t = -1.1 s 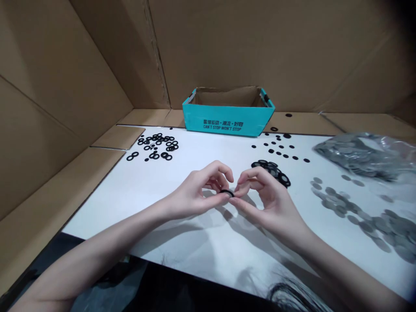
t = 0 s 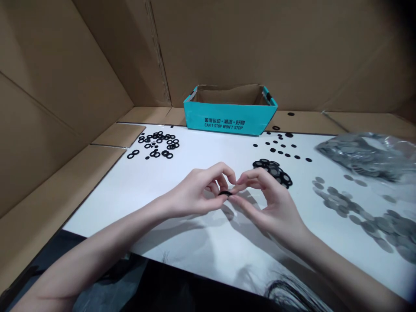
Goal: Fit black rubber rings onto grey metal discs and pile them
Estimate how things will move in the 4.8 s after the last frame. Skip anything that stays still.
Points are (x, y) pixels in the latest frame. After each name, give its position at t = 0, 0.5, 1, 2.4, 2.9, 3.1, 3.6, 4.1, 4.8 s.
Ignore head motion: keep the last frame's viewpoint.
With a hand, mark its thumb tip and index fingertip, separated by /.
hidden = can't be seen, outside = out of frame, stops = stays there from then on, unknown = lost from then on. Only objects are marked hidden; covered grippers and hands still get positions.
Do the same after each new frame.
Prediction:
black rubber ring: (226, 193) (226, 195) (233, 190) (234, 190) (235, 188) (235, 185) (232, 187) (236, 191) (236, 189)
left hand: (226, 199)/(233, 187) (222, 199)/(232, 188) (238, 204)/(240, 178) (240, 202)/(242, 173) (242, 202)/(239, 170) (238, 193)/(234, 169) (229, 189)/(236, 173) (232, 195)/(235, 179) (230, 195)/(232, 178)
right hand: (232, 193)/(239, 186) (233, 194)/(242, 192) (235, 188)/(250, 182) (236, 186)/(247, 182) (237, 189)/(246, 184) (237, 191)/(244, 183) (234, 189)/(248, 183) (237, 191)/(249, 183) (234, 189)/(253, 181)

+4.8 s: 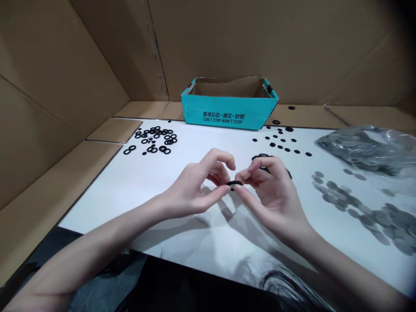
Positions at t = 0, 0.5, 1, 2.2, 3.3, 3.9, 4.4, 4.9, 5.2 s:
black rubber ring: hidden hidden hidden hidden (143, 141) (188, 144) (231, 181) (227, 185) (227, 187)
grey metal disc: hidden hidden hidden hidden (375, 187) (241, 168) (231, 178) (229, 183) (227, 188)
left hand: (228, 190)/(230, 173) (234, 186)/(224, 165) (234, 188)/(224, 163) (146, 139)/(150, 135) (144, 139)/(145, 135) (184, 140)/(183, 128) (229, 179)/(228, 164) (230, 178)/(231, 163) (223, 184)/(236, 171)
right hand: (232, 184)/(252, 175) (231, 187)/(237, 172) (231, 187)/(240, 166) (377, 214)/(371, 203) (380, 183)/(378, 177) (241, 166)/(250, 158) (234, 175)/(245, 164) (229, 184)/(233, 173) (231, 185)/(239, 176)

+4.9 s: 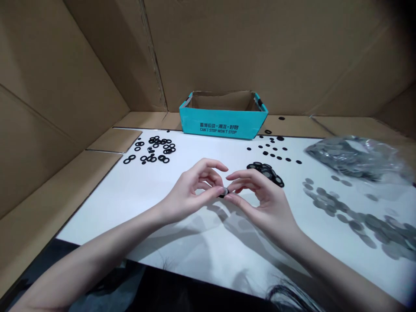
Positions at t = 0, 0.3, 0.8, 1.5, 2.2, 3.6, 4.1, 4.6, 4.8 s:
left hand: (225, 187)/(226, 173) (220, 193)/(231, 181) (222, 193)/(225, 181) (226, 196)/(231, 184) (225, 199)/(232, 186) (227, 195)/(228, 181) (225, 195)/(231, 183) (225, 191)/(227, 174) (227, 190)/(224, 175)
right hand: (225, 192)/(228, 183) (227, 194)/(233, 185) (226, 195)/(235, 188) (227, 192)/(240, 187) (227, 189)/(247, 186) (230, 188)/(247, 186) (229, 189)/(245, 187) stops

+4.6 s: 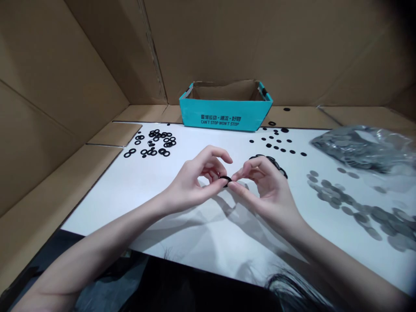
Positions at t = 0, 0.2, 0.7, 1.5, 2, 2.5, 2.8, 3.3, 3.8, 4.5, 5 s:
black rubber ring: (226, 180) (225, 180) (230, 180) (228, 178) (231, 181) (232, 184) (231, 186) (225, 184) (235, 185) (229, 185) (248, 166)
grey metal disc: (226, 182) (225, 181) (231, 180) (229, 180) (231, 181) (232, 184) (232, 186) (226, 185) (235, 185) (229, 185) (248, 166)
left hand: (226, 182)/(228, 165) (228, 181)/(226, 166) (234, 192)/(239, 164) (234, 185)/(231, 163) (240, 195)/(239, 167) (239, 201)/(246, 175) (236, 199)/(247, 183) (223, 185)/(239, 177) (237, 202)/(249, 175) (231, 189)/(248, 174) (219, 177)/(218, 140)
right hand: (231, 180)/(244, 179) (230, 181)/(245, 179) (234, 179)/(240, 175) (230, 179)/(248, 176) (233, 180)/(241, 177) (233, 181)/(244, 177) (231, 184)/(245, 177) (236, 183)/(242, 185) (236, 179)/(251, 175) (226, 194)/(245, 172) (242, 171)/(252, 165)

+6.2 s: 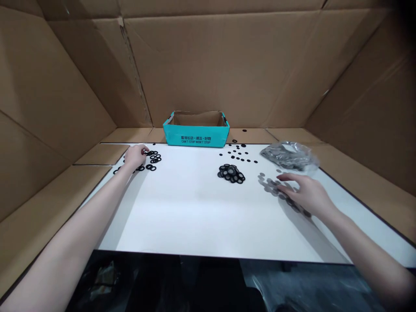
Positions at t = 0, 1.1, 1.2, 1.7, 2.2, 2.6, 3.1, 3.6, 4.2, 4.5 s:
grey metal disc: hidden (217, 179) (208, 180) (205, 178) (206, 182) (204, 185) stops
left hand: (146, 157)/(148, 152) (208, 182)/(205, 170) (208, 184)/(205, 172) (206, 181)/(203, 170) (207, 179)/(207, 167) (202, 182)/(209, 173) (204, 184)/(207, 176) (204, 187)/(211, 177) (206, 188)/(206, 179) (206, 187)/(207, 178)
right hand: (279, 184)/(276, 182) (221, 177)/(220, 163) (213, 179)/(213, 166) (210, 177)/(208, 169) (209, 181)/(209, 172) (208, 186)/(212, 174) (209, 187)/(214, 176) (209, 185)/(212, 174) (208, 186)/(218, 181) (211, 187)/(212, 183)

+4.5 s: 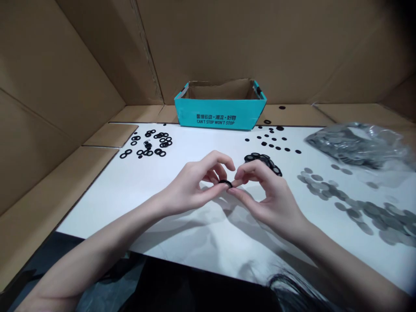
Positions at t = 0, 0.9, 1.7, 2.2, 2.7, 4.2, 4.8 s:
black rubber ring: (226, 184) (224, 189) (226, 184) (225, 187) (234, 189) hidden hidden
grey metal disc: (226, 186) (224, 192) (226, 187) (226, 188) (234, 189) hidden hidden
left hand: (228, 187)/(231, 175) (222, 193)/(228, 186) (225, 186)/(231, 176) (226, 191)/(233, 180) (241, 204)/(248, 176) (157, 143)/(159, 137) (148, 147)/(152, 144)
right hand: (233, 186)/(237, 182) (231, 189)/(247, 184) (232, 186)/(242, 185) (233, 188)/(248, 182) (234, 186)/(242, 173) (266, 163)/(259, 155) (317, 183)/(316, 172)

